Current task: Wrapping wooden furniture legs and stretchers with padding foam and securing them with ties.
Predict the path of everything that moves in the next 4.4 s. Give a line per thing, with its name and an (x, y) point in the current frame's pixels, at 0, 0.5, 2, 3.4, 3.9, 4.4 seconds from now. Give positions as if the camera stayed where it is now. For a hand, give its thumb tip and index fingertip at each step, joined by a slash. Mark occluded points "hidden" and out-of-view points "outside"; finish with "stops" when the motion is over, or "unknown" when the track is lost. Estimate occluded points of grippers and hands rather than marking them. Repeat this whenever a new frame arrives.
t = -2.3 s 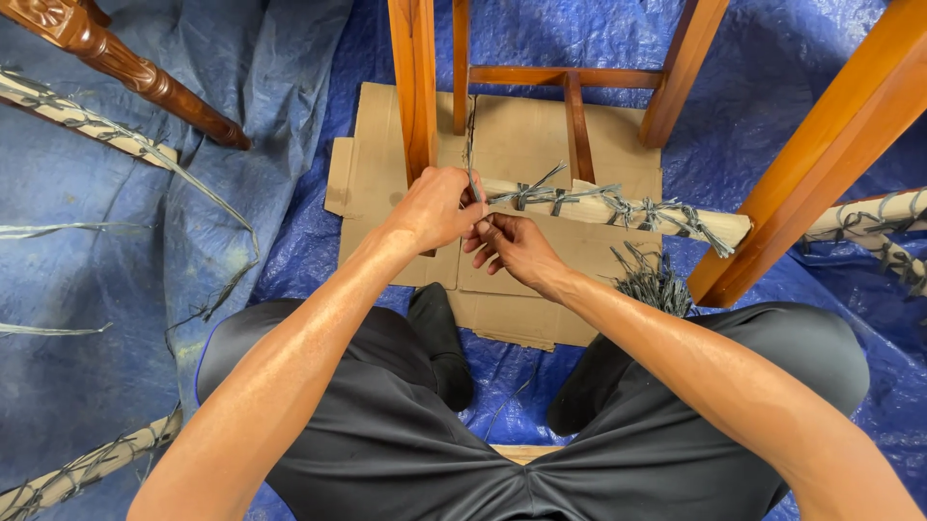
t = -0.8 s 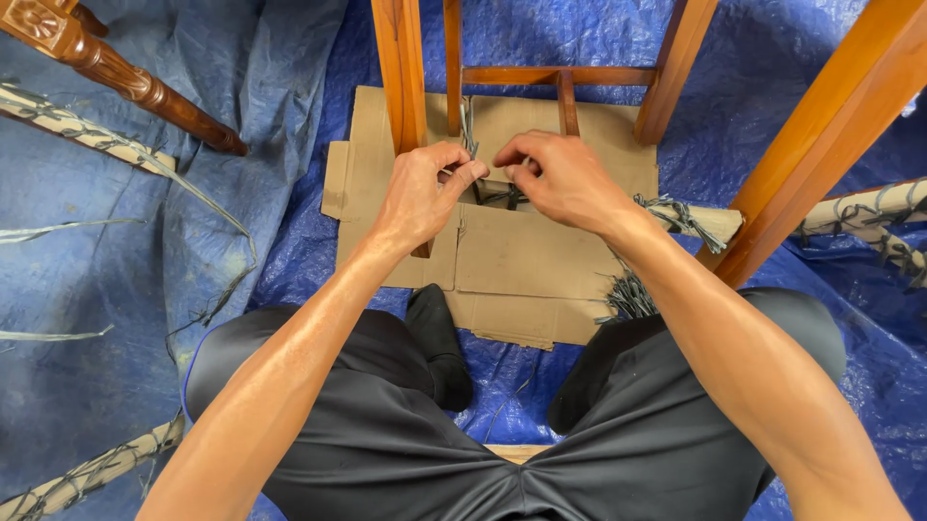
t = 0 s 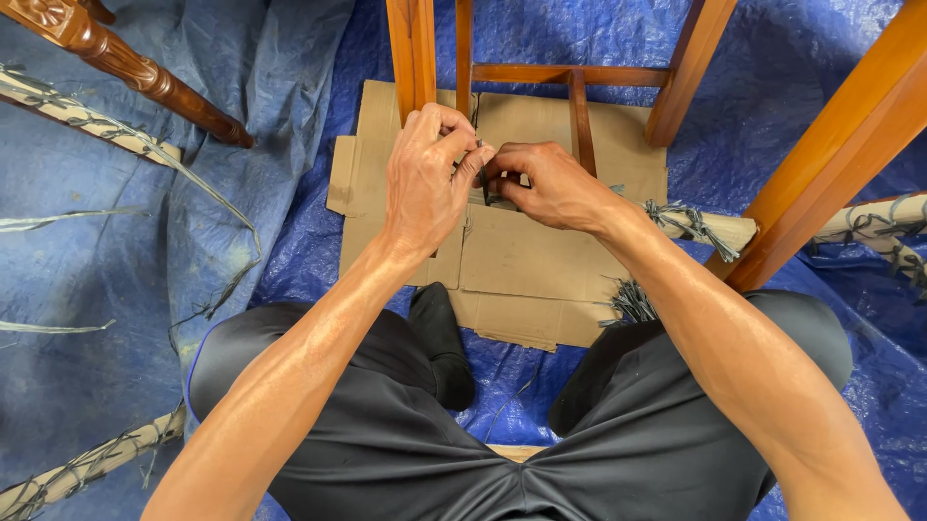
left hand: (490, 152)/(471, 155) (465, 174)/(469, 141) (478, 182)/(480, 162) (475, 203)/(468, 206) (469, 206)/(469, 208) (475, 167)/(465, 168)
right hand: (493, 185)/(482, 178) (489, 164)/(487, 183) (496, 188)/(496, 178) (485, 174)/(490, 171) (492, 163)/(502, 161) (481, 172)/(484, 170)

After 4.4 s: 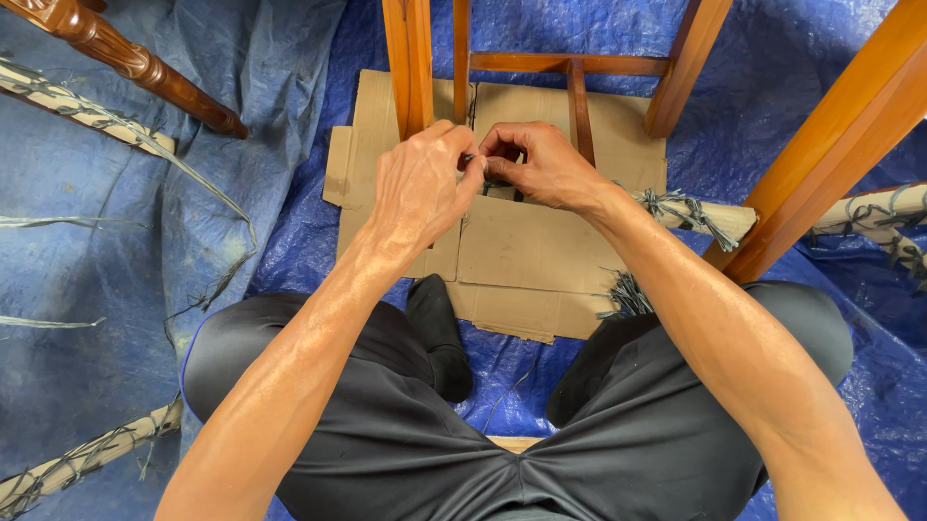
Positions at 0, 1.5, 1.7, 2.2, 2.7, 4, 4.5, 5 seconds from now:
bundle of grey raffia ties: (629, 295) (629, 295) (629, 295) (629, 295) (629, 295) (667, 323) (644, 292) (608, 277)
left hand: (476, 159)/(466, 160) (466, 160)/(481, 149) (471, 161)/(481, 157) (476, 169)/(471, 169) (470, 177)/(464, 172) (557, 177)/(565, 170) (560, 242)/(563, 236) (504, 252)/(510, 223)
right hand: (482, 165)/(484, 163) (498, 174)/(496, 156) (501, 173)/(499, 157) (498, 172)/(498, 158) (516, 170)/(524, 163) (643, 339)/(694, 314) (633, 312)/(641, 296) (616, 306)/(617, 276)

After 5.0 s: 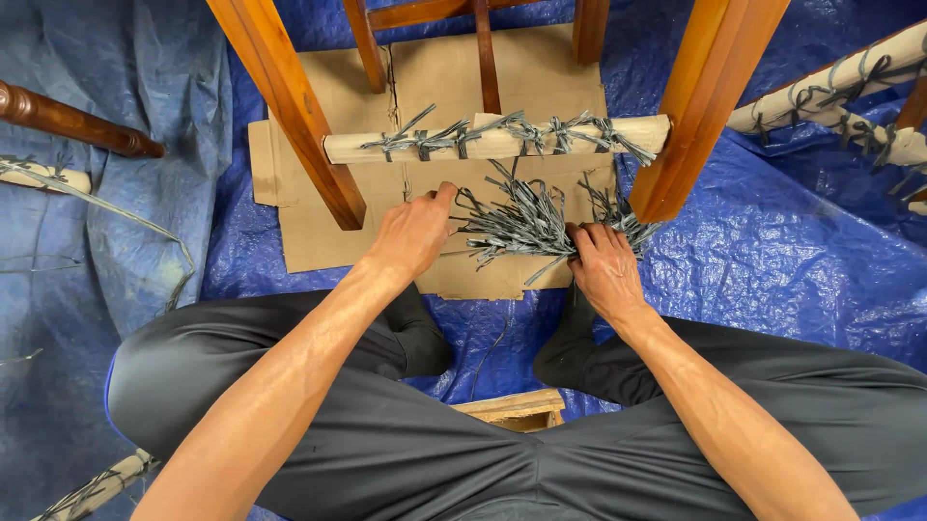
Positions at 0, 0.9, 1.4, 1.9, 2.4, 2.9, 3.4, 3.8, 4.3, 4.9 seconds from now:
bundle of grey raffia ties: (558, 229) (641, 248) (607, 234) stops
grey raffia tie: (466, 219) (478, 172) (440, 231) (394, 194) (367, 193) (411, 217) (398, 229) (400, 208) (444, 213) (402, 218)
left hand: (446, 227)/(445, 196) (417, 164)/(412, 159) (406, 241)/(408, 234) (293, 102)/(299, 101) (329, 129)/(330, 106) (398, 261)/(372, 259) (394, 213)/(397, 223) (370, 174)/(375, 187) (434, 238)/(435, 224) (401, 207)/(398, 217)
right hand: (576, 256)/(570, 225) (637, 268)/(645, 252) (450, 268)/(458, 213) (432, 208)/(417, 212) (375, 158)/(367, 155) (425, 172)/(409, 171) (412, 213)/(406, 235) (437, 246)/(431, 255) (430, 248)/(418, 259) (486, 220)/(475, 221)

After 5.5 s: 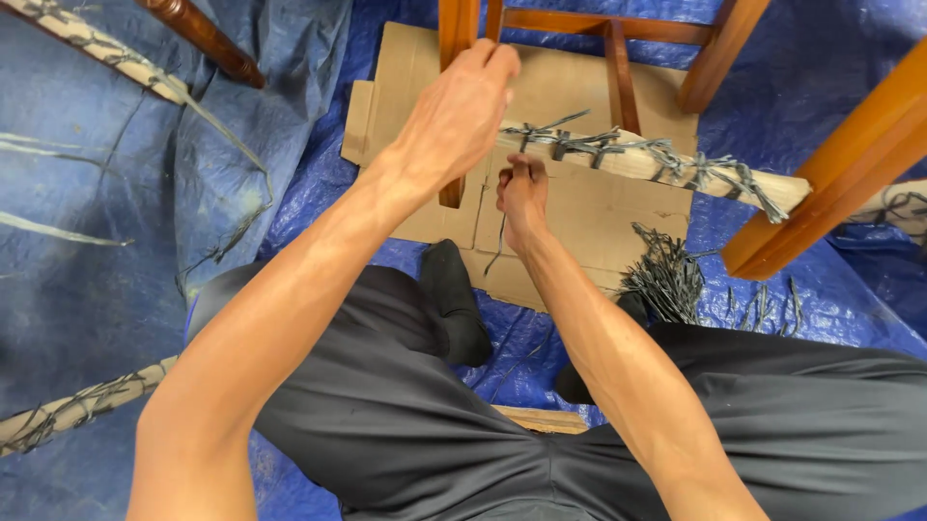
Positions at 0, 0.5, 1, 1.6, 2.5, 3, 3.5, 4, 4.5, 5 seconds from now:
grey raffia tie: (503, 217) (483, 197) (489, 187) (495, 127) (508, 123) (500, 97) (502, 113) (501, 118) (493, 136) (493, 142)
left hand: (506, 88)/(511, 70) (551, 110)/(523, 124) (565, 115)/(520, 131) (514, 94)/(514, 54) (476, 84)/(486, 75) (481, 132)/(472, 114) (484, 130)/(488, 117) (494, 112)/(485, 116) (493, 111)/(496, 121) (485, 134)/(473, 137)
right hand: (518, 157)/(507, 162) (511, 127)/(496, 122) (497, 133)/(491, 142) (487, 153)/(475, 166) (532, 88)/(522, 120) (512, 19)/(496, 50) (582, 28)/(558, 39) (510, 158)/(505, 153) (486, 137)/(491, 116) (485, 207)/(480, 215)

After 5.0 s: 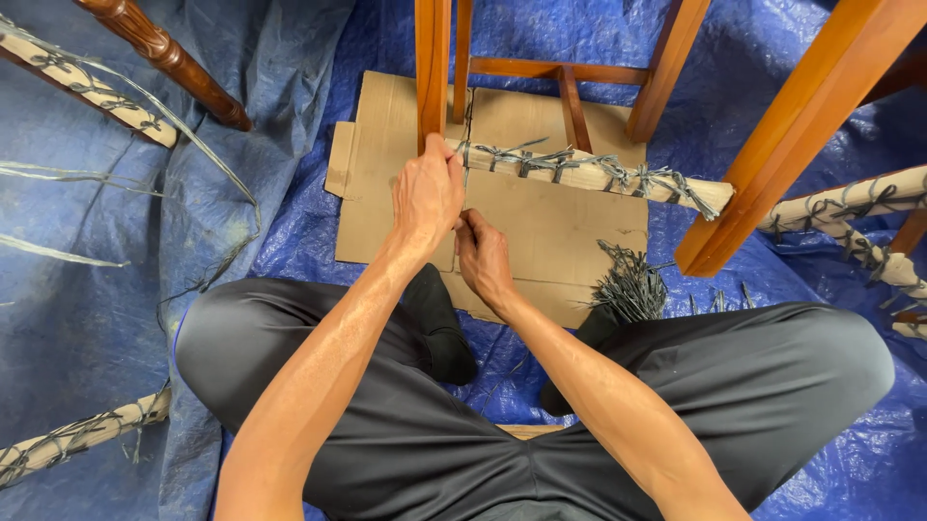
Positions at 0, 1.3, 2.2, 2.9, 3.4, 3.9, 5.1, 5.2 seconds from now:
grey raffia tie: (465, 162) (458, 133) (473, 124) (474, 133) (482, 141) (480, 137) stops
left hand: (457, 154)/(447, 157) (444, 164)/(428, 178) (470, 100)/(469, 122) (469, 144)/(456, 152) (450, 140)/(457, 138) (468, 141)/(464, 146) (456, 121)/(450, 127) (450, 112)/(446, 118)
right hand: (460, 221)/(455, 229) (484, 124)/(481, 132) (484, 142)/(479, 143) (475, 133)/(485, 143) (477, 132)/(480, 140) (482, 136)/(483, 117) (496, 123)/(504, 124) (500, 123)/(508, 123)

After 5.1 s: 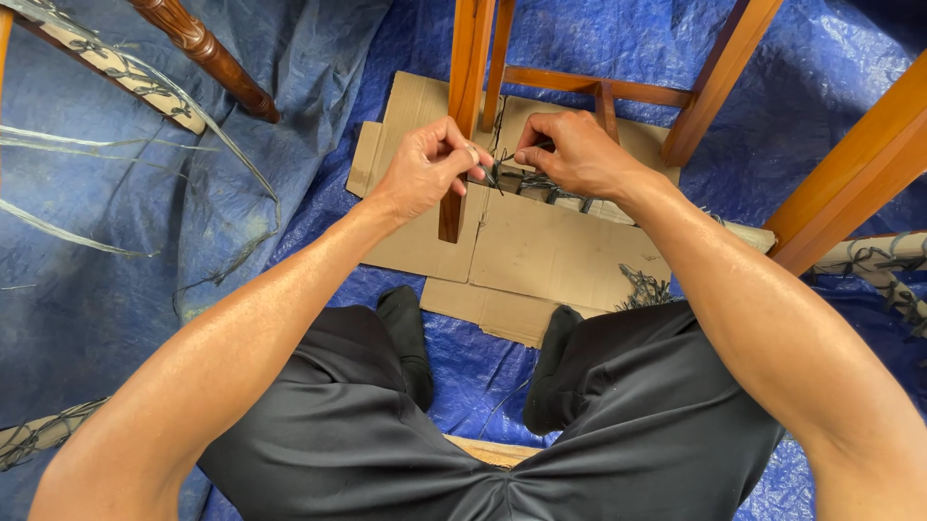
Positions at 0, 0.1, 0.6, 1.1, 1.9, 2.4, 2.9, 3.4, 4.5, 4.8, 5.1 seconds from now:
left hand: (474, 152)/(467, 158) (469, 142)/(463, 149) (464, 167)/(455, 155) (489, 180)/(486, 160) (464, 211)/(446, 219) (460, 220)/(466, 220) (485, 194)/(468, 210) (488, 152)/(487, 158) (476, 158)/(486, 143) stops
right hand: (517, 156)/(526, 156) (521, 155)/(530, 155) (526, 149)/(531, 152) (523, 147)/(529, 150) (527, 131)/(531, 129) (531, 108)/(547, 89) (503, 188)/(504, 177) (501, 192)/(499, 184) (513, 160)/(514, 153) (512, 145)/(517, 145) (509, 143)/(515, 143)

